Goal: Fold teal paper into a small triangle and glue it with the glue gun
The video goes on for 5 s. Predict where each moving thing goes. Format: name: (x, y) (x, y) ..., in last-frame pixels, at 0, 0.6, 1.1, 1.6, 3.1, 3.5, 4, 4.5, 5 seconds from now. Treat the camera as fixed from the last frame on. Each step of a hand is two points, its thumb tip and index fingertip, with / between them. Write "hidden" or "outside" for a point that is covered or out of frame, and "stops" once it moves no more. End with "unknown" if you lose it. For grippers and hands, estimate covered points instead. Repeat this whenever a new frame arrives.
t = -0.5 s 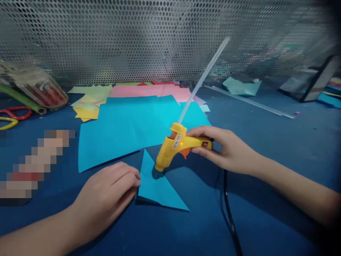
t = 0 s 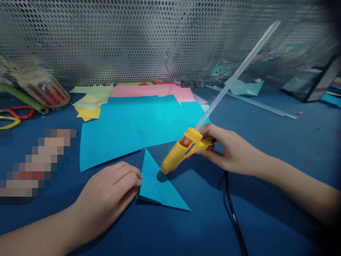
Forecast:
yellow hot glue gun: (188, 146) (194, 162) (192, 162) (190, 160) (189, 151) (190, 151) (192, 157) (194, 158) (194, 164)
right hand: (197, 150)/(196, 144) (197, 168)/(195, 163) (195, 164)/(195, 161) (194, 161)/(191, 158) (195, 157)/(199, 159) (197, 157)/(210, 161) (194, 160)/(190, 156) (192, 161)/(191, 156) (191, 161)/(193, 161)

